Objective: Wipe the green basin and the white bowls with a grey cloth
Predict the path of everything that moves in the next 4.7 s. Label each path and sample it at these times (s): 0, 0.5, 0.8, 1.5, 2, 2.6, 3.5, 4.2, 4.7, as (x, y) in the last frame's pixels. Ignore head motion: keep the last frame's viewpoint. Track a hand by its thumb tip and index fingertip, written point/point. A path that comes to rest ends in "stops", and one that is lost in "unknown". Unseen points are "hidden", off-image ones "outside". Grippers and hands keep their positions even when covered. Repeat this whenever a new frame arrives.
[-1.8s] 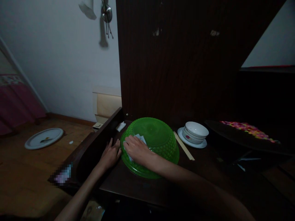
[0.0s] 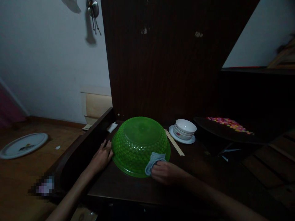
grey cloth: (154, 162) (161, 151) (156, 148) (148, 165) (166, 138) (165, 137) (144, 154) (165, 134) (166, 148)
left hand: (111, 151)/(113, 144) (113, 147)/(112, 139) (128, 146)/(125, 132) (133, 151)/(128, 132) (133, 152)/(117, 128) (131, 153)/(114, 129) stops
right hand: (152, 175)/(155, 177) (166, 151)/(160, 150) (158, 142)/(156, 142) (146, 171)/(145, 174) (165, 137)/(165, 137) (164, 134)/(163, 133) (138, 164)/(134, 163) (164, 132)/(165, 134) (166, 140)/(168, 146)

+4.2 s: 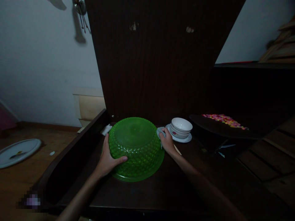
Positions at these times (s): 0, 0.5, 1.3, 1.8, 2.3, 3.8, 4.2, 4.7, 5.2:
grey cloth: (161, 134) (162, 149) (149, 171) (162, 148) (130, 154) (158, 131) (164, 145) (163, 156) (161, 154)
left hand: (125, 156)/(107, 133) (125, 156)/(107, 134) (125, 156)/(107, 134) (125, 157)/(107, 134) (124, 157)/(107, 134) (111, 140)/(109, 133) (108, 136)/(110, 129) (113, 130)/(118, 126) (116, 128)/(122, 125)
right hand: (160, 132)/(160, 134) (162, 140)/(164, 146) (151, 169)/(151, 173) (163, 144)/(162, 144) (126, 156)/(123, 158) (159, 127)/(153, 126) (165, 136)/(160, 131) (165, 146)/(165, 138) (163, 145)/(165, 138)

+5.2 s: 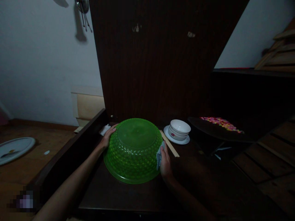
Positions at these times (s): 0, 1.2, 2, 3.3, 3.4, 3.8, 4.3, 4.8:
grey cloth: (160, 156) (141, 155) (157, 151) (164, 151) (165, 149) (164, 147) (157, 152) (153, 155)
left hand: (116, 128)/(121, 126) (131, 165)/(110, 137) stops
right hand: (162, 147)/(164, 140) (134, 154)/(133, 157) (155, 144)/(154, 145) (165, 157)/(165, 140) (166, 156)/(165, 137) (166, 150)/(161, 136) (157, 148)/(158, 135) (152, 161)/(151, 143)

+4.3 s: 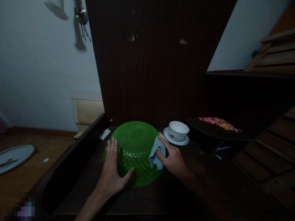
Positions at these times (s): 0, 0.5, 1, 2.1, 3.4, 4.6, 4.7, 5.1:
grey cloth: (157, 153) (152, 157) (146, 162) (148, 165) (136, 156) (162, 141) stops
left hand: (132, 165)/(116, 141) (141, 161)/(149, 153) (138, 155)/(141, 145) (139, 159)/(143, 153) (117, 154)/(118, 153) (110, 170)/(108, 150) (115, 171)/(108, 149) (127, 170)/(109, 148)
right hand: (157, 150)/(157, 137) (152, 162)/(150, 144) (155, 153)/(154, 143) (157, 152)/(153, 147) (122, 170)/(116, 156) (160, 134)/(157, 132) (158, 131)/(155, 131) (162, 138)/(159, 136)

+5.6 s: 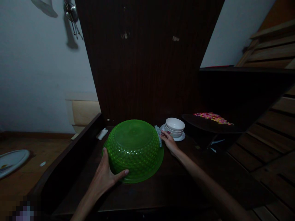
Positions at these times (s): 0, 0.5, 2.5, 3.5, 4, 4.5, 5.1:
grey cloth: (159, 135) (156, 131) (160, 152) (160, 149) (159, 147) (123, 165) (152, 161)
right hand: (159, 134)/(157, 131) (155, 127)/(152, 126) (160, 149)/(156, 146) unknown

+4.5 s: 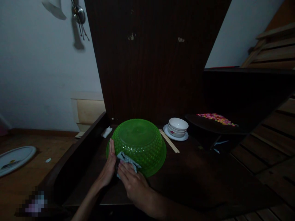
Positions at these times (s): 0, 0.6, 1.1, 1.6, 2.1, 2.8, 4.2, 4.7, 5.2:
grey cloth: (128, 163) (155, 159) (160, 133) (155, 123) (161, 145) (169, 131) (164, 152) (169, 142) (155, 124)
left hand: (113, 152)/(112, 140) (128, 159)/(111, 140) (131, 164)/(111, 140) (131, 164)/(112, 140) unknown
right hand: (124, 180)/(115, 168) (161, 170)/(149, 165) (159, 138)/(157, 132) (156, 124)/(153, 127) (163, 156)/(157, 150) (172, 128)/(168, 129) (165, 150)/(161, 144) (170, 134)/(165, 134) (158, 124)/(153, 124)

